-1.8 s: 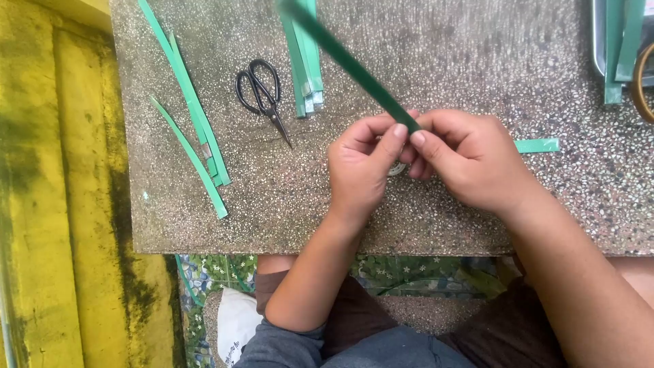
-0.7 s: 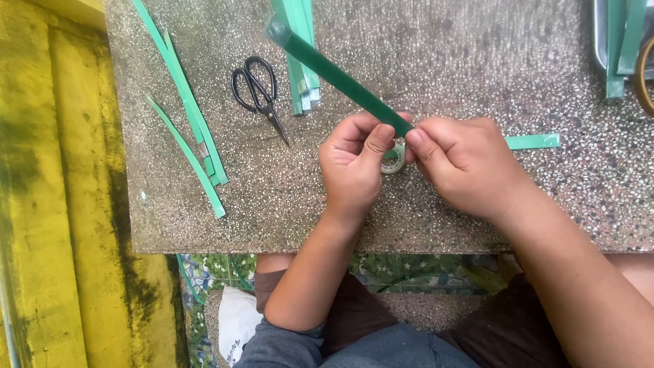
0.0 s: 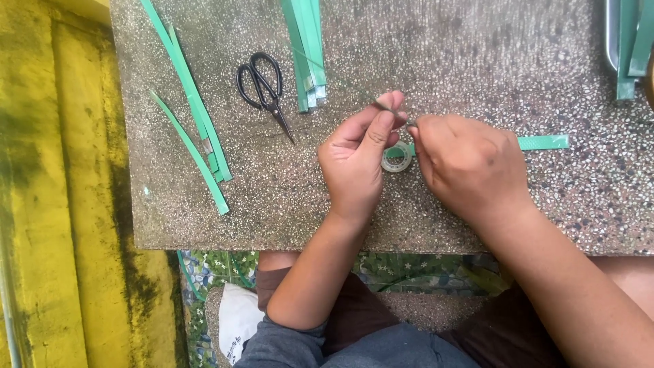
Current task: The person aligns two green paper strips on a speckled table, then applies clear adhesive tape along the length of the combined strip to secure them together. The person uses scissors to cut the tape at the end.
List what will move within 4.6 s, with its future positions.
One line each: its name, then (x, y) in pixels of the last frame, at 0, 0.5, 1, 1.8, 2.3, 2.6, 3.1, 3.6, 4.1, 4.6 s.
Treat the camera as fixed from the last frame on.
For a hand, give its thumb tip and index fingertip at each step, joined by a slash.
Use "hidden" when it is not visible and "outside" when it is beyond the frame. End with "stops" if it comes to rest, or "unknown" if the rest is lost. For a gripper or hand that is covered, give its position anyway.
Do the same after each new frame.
green paper strip: (390, 110) (411, 91) (400, 113) (394, 118) (397, 118) (403, 111) (401, 116) (409, 105) (411, 102) (410, 99)
left hand: (392, 112)/(392, 99) (381, 116)/(382, 96) (396, 114)/(399, 100) (375, 110)/(382, 96) (362, 106)/(372, 98) (376, 106)/(381, 87) (400, 114)/(397, 95) (403, 126)/(390, 80) (398, 125)/(379, 75) (391, 121)/(368, 71)
right hand: (416, 129)/(434, 147) (432, 111)/(422, 138) (423, 125)/(417, 154) (419, 131)/(416, 153) (426, 135)/(434, 146) (429, 128)/(437, 142) (413, 127)/(409, 123) (429, 119)/(436, 138) (432, 112)/(442, 133) (434, 111)/(442, 133)

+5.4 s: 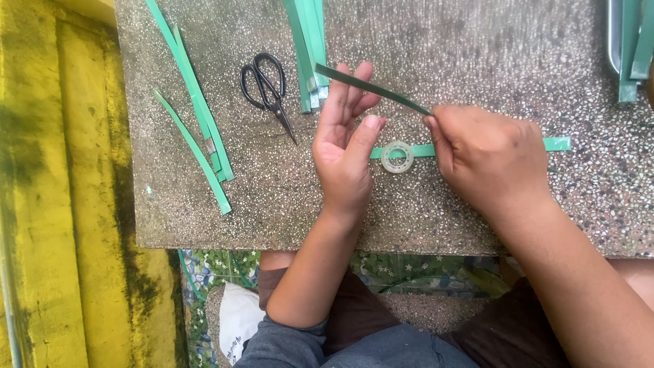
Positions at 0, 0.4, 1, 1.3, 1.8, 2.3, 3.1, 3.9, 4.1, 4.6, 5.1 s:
green paper strip: (411, 104) (411, 106) (419, 116) (424, 120) (418, 125) (416, 127) (410, 135) (410, 133) (407, 136) (406, 144) (411, 142)
left hand: (378, 119)/(342, 68) (367, 116)/(331, 68) (318, 114)/(321, 91) (386, 123)/(392, 108) (421, 139)/(425, 124) (400, 128)/(398, 127) (378, 117)/(377, 127) (368, 113)/(382, 102) (363, 112)/(376, 104) (341, 105)/(346, 110) (334, 106)/(349, 89)
right hand: (434, 116)/(443, 137) (432, 118)/(444, 138) (437, 132)/(441, 154) (439, 135)/(429, 160) (431, 135)/(427, 166) (426, 140)/(427, 172) (420, 145)/(421, 175) (421, 144)/(423, 174) (419, 146)/(421, 177) (416, 153)/(418, 183) (422, 153)/(425, 180)

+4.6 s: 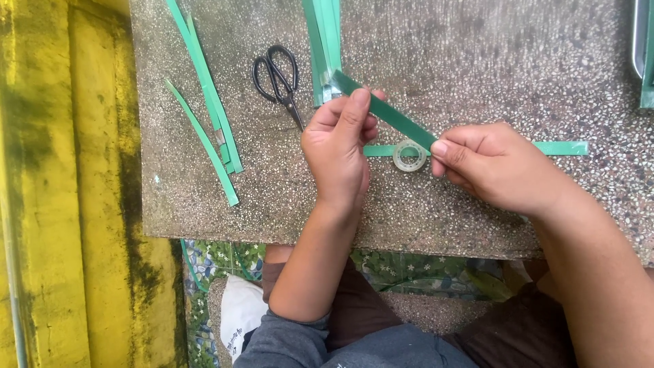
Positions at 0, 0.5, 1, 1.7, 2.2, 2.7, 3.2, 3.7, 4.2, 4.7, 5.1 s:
green paper strip: (425, 139) (430, 137) (428, 137) (426, 143) (425, 146) (433, 135) (430, 135) (436, 129) (439, 128) (432, 143) (436, 133)
left hand: (361, 96)/(366, 102) (354, 97)/(370, 80) (355, 98)/(367, 91) (336, 91)/(358, 79) (333, 94)/(358, 82) (362, 102)/(387, 81) (371, 101)/(398, 87) (414, 114)/(423, 91) (426, 121)/(439, 106) (343, 94)/(365, 78) (393, 107)/(413, 94)
right hand: (434, 149)/(434, 179) (440, 149)/(441, 177) (438, 148)/(440, 177) (436, 153)/(438, 182) (436, 155)/(441, 185) (443, 146)/(442, 176) (441, 148)/(442, 177) (448, 139)/(447, 171) (450, 137)/(449, 170) (443, 153)/(449, 184) (447, 146)/(449, 178)

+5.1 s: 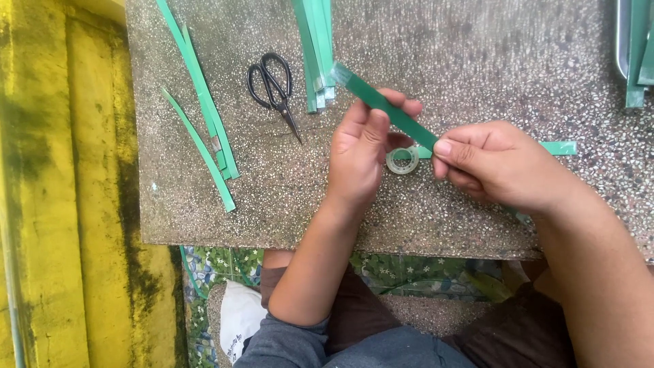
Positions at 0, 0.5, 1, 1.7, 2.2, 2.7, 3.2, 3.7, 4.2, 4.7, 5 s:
green paper strip: (424, 137) (400, 129) (397, 102) (354, 76) (371, 76) (378, 67) (346, 70) (347, 76) (407, 108) (515, 111) (474, 138)
left hand: (381, 112)/(401, 99) (349, 106)/(367, 90) (427, 136)/(437, 117) (424, 136)/(434, 113) (412, 121)/(415, 114) (411, 121)/(418, 107) (411, 121)/(421, 109) (409, 119)/(422, 94) (342, 101)/(354, 88) (372, 133)/(375, 137) (348, 147)/(348, 156)
right hand: (436, 149)/(440, 180) (439, 156)/(427, 175) (442, 145)/(437, 168) (445, 143)/(441, 166) (441, 147)/(430, 156) (443, 143)/(433, 154) (441, 146)/(427, 150) (436, 149)/(444, 166) (510, 131)/(493, 132) outside (606, 133)/(607, 137)

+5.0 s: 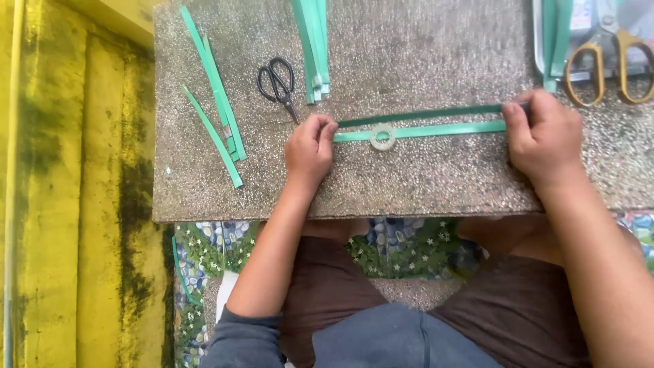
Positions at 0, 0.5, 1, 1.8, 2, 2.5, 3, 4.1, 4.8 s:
green paper strip: (424, 113) (419, 116) (412, 119) (414, 120) (412, 120) (410, 128) (407, 135) (405, 138) (403, 132)
left hand: (333, 124)/(333, 133) (331, 126)/(329, 139) (328, 130)/(326, 143) (329, 131)/(328, 143) (328, 132)/(328, 144) (325, 138)/(326, 151) (325, 143)/(325, 156) (325, 145)/(325, 158) (324, 140)/(325, 152)
right hand: (511, 106)/(515, 111) (503, 104)/(509, 120) (494, 104)/(500, 121) (494, 107)/(501, 122) (494, 107)/(500, 122) (491, 116)/(495, 130) (487, 124)/(495, 127) (483, 131)/(490, 134) (481, 124)/(490, 123)

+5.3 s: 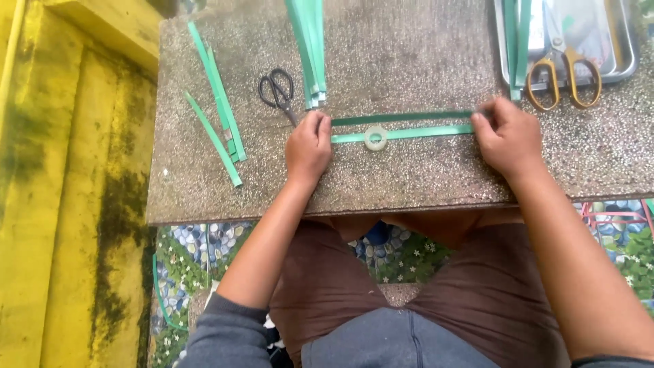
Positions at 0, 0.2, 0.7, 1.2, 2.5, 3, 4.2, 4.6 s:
green paper strip: (405, 117) (415, 100) (512, 27) hidden hidden hidden hidden hidden
green paper strip: (407, 133) (407, 133) (407, 133) (404, 134) (427, 183) (419, 188) (448, 196) (451, 206)
left hand: (326, 120)/(329, 131) (324, 119)/(317, 107) (326, 121)/(327, 117) (337, 136)/(339, 128) (317, 205)/(315, 212) (316, 207)/(310, 210) (328, 221)/(340, 208) (328, 227)/(335, 211)
right hand: (474, 117)/(475, 124) (486, 124)/(485, 119) (532, 83)/(519, 82) (460, 143)/(461, 122) (537, 172)/(535, 190) (517, 183)/(535, 185) (490, 202)/(473, 190) (496, 210)/(486, 205)

